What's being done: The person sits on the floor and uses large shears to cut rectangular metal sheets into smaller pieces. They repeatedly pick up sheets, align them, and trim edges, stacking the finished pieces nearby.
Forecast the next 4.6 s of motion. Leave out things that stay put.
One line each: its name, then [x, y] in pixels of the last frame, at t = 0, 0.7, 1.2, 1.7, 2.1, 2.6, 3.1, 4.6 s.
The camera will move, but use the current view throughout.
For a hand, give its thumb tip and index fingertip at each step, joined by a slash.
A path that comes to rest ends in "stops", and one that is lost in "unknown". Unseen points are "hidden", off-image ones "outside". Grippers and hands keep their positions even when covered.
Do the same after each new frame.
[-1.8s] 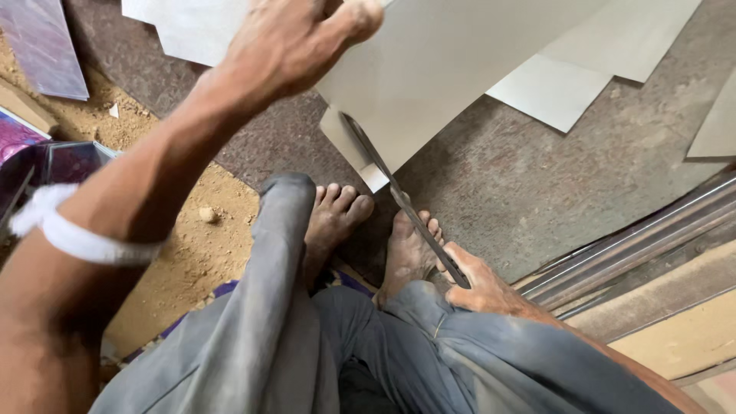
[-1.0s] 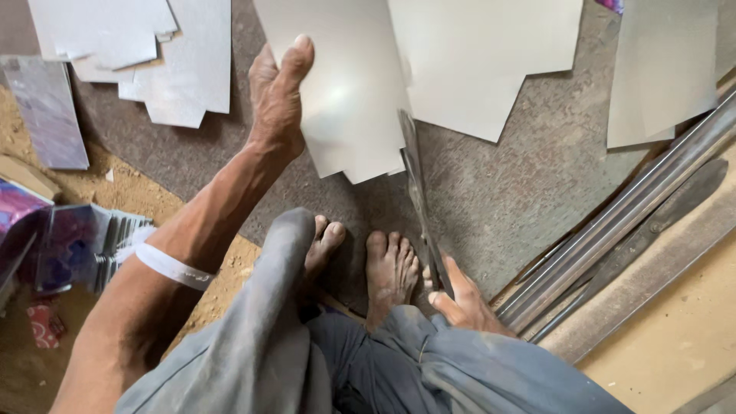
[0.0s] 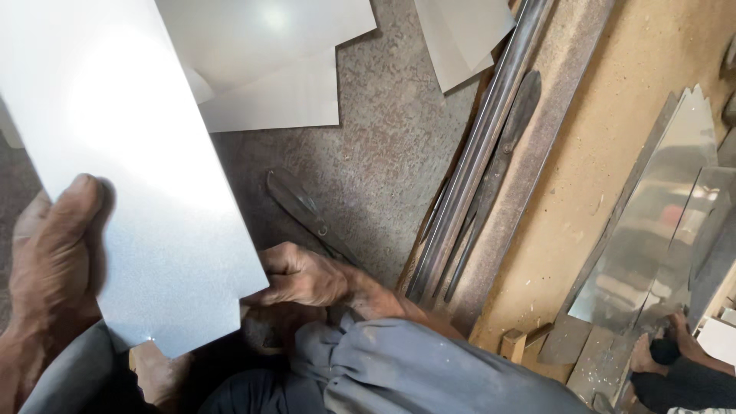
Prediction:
long metal sheet with notched corners: [127, 155] [66, 200] [82, 176] [94, 182] [73, 180] [68, 171] [71, 208] [170, 165]
left hand: [106, 190]/[102, 177] [200, 314]/[201, 289] [204, 290]/[194, 275] [197, 287]/[189, 273] [182, 282]/[174, 268] [168, 282]/[162, 268] [205, 296]/[199, 284] outside
right hand: [252, 301]/[241, 290] [437, 203]/[447, 193] [431, 206]/[442, 197] [426, 209]/[430, 221] [433, 206]/[445, 190] [439, 210]/[453, 202] [468, 274]/[484, 259] [295, 133]/[291, 125]

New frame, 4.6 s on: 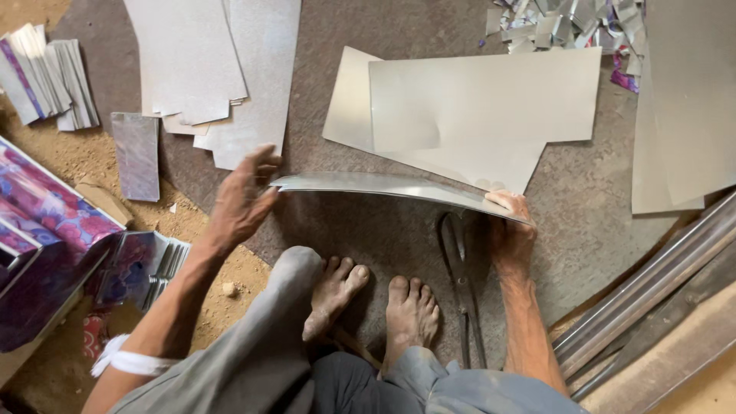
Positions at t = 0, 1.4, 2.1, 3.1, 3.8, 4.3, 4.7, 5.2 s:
large dark metal shears: [462, 282] [462, 282] [462, 282] [476, 294] [466, 249] stops
long metal sheet with notched corners: [397, 190] [356, 147] [356, 149] [352, 157] [344, 156] [344, 155] [343, 155] [338, 159]
left hand: [287, 186]/[276, 154] [258, 182]/[260, 173] [413, 198]/[425, 204] [432, 185]/[447, 189] stops
right hand: [491, 204]/[491, 197] [437, 206]/[450, 175] [447, 218]/[459, 182] [460, 360]/[466, 349] [448, 344]/[447, 311] [457, 343]/[457, 311] [459, 342]/[451, 315] [450, 342]/[449, 343]

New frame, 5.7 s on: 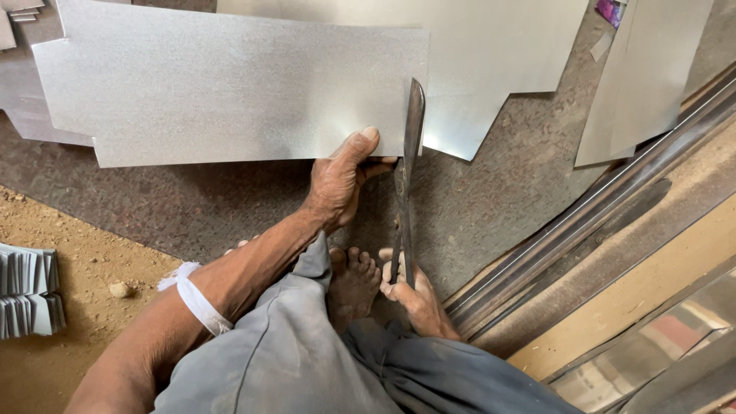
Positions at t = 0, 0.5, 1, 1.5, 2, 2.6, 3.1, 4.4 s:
large dark metal shears: [406, 186] [402, 187] [402, 205] [408, 249] [401, 220] [402, 247] [397, 210] [398, 201]
long metal sheet with notched corners: [236, 89] [234, 87] [243, 58] [313, 18] [307, 39] [319, 64] [331, 92] [329, 100]
left hand: [368, 134]/[385, 137] [368, 134]/[382, 135] [376, 118]/[382, 129] [330, 130]/[332, 136] [316, 157]/[319, 146] [338, 153]/[342, 150] [340, 161]/[344, 155] [340, 169]/[343, 161]
right hand: [392, 287]/[383, 258] [384, 286]/[386, 284] [392, 294]/[394, 249] [348, 262]/[360, 250] [404, 281]/[415, 277] [398, 312]/[396, 292] [396, 316]/[396, 266] [394, 309]/[384, 267]

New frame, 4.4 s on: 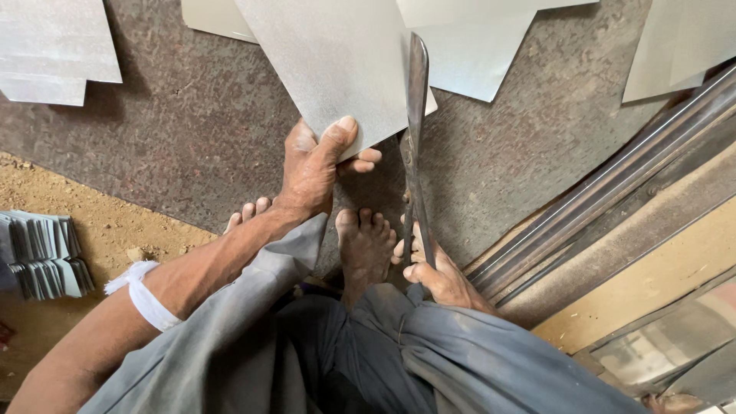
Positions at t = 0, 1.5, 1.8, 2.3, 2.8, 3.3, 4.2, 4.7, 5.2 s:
large dark metal shears: [414, 155] [376, 179] [375, 178] [377, 181] [375, 188] [370, 176] [404, 188] [420, 183] hidden
long metal sheet with notched corners: [328, 40] [327, 33] [330, 47] [336, 54] [337, 65] [336, 59] outside outside [286, 21]
left hand: [344, 119]/[349, 113] [300, 130]/[309, 125] [302, 134]/[311, 132] [304, 139]/[315, 138] [304, 142]/[317, 138] [309, 147]/[318, 142] [283, 8]/[301, 35] [212, 11]/[253, 38] [259, 78]/[289, 96]
right hand: [413, 271]/[402, 229] [423, 276]/[405, 240] [421, 275]/[403, 223] [425, 281]/[410, 254] [418, 284]/[410, 276] [413, 278]/[387, 245] [421, 283]/[415, 257] [427, 246]/[431, 231] [396, 200]/[382, 158]

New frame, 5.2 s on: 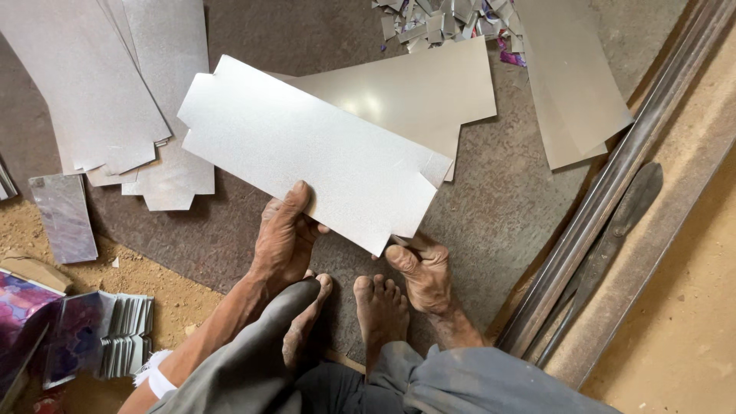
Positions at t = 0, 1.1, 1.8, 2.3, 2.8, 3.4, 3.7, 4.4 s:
long metal sheet with notched corners: [313, 155] [360, 201] [371, 177] [351, 172] [346, 173] [344, 171] [358, 140] [363, 134]
left hand: [298, 184]/[315, 196] [322, 220]/[316, 221] [262, 228]/[266, 211] [259, 210]/[258, 208] [267, 221]/[270, 220] [273, 225]/[278, 221] [291, 202]/[296, 199] [303, 223]/[307, 216]
right hand: [392, 253]/[380, 231] [436, 135]/[436, 112] [448, 165]/[449, 159] [438, 166]/[443, 164] [430, 168]/[438, 151] [460, 185]/[474, 157] [433, 334]/[453, 305] [465, 358]/[459, 342]

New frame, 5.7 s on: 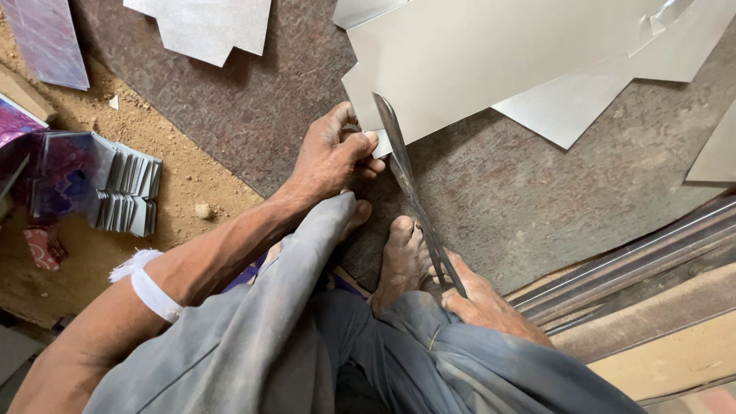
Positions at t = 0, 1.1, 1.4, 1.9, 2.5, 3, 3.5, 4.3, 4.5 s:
large dark metal shears: [414, 195] [407, 200] [404, 198] [402, 190] [393, 223] [544, 107] [464, 216] [478, 223] [478, 223]
long metal sheet with notched corners: [495, 52] [483, 68] [482, 69] [478, 68] [458, 72] outside outside outside outside
small square metal offcut: hidden hidden hidden hidden hidden hidden hidden [376, 184] outside
left hand: [370, 135]/[379, 122] [366, 142]/[375, 134] [367, 140]/[376, 133] [368, 147]/[376, 136] [423, 13]/[390, 26] outside outside outside outside
right hand: [445, 295]/[430, 248] [438, 304]/[427, 285] [433, 301]/[424, 282] [431, 299]/[417, 275] [446, 305]/[442, 274] [490, 239]/[491, 210] [466, 255]/[473, 240] [391, 166]/[385, 165] outside

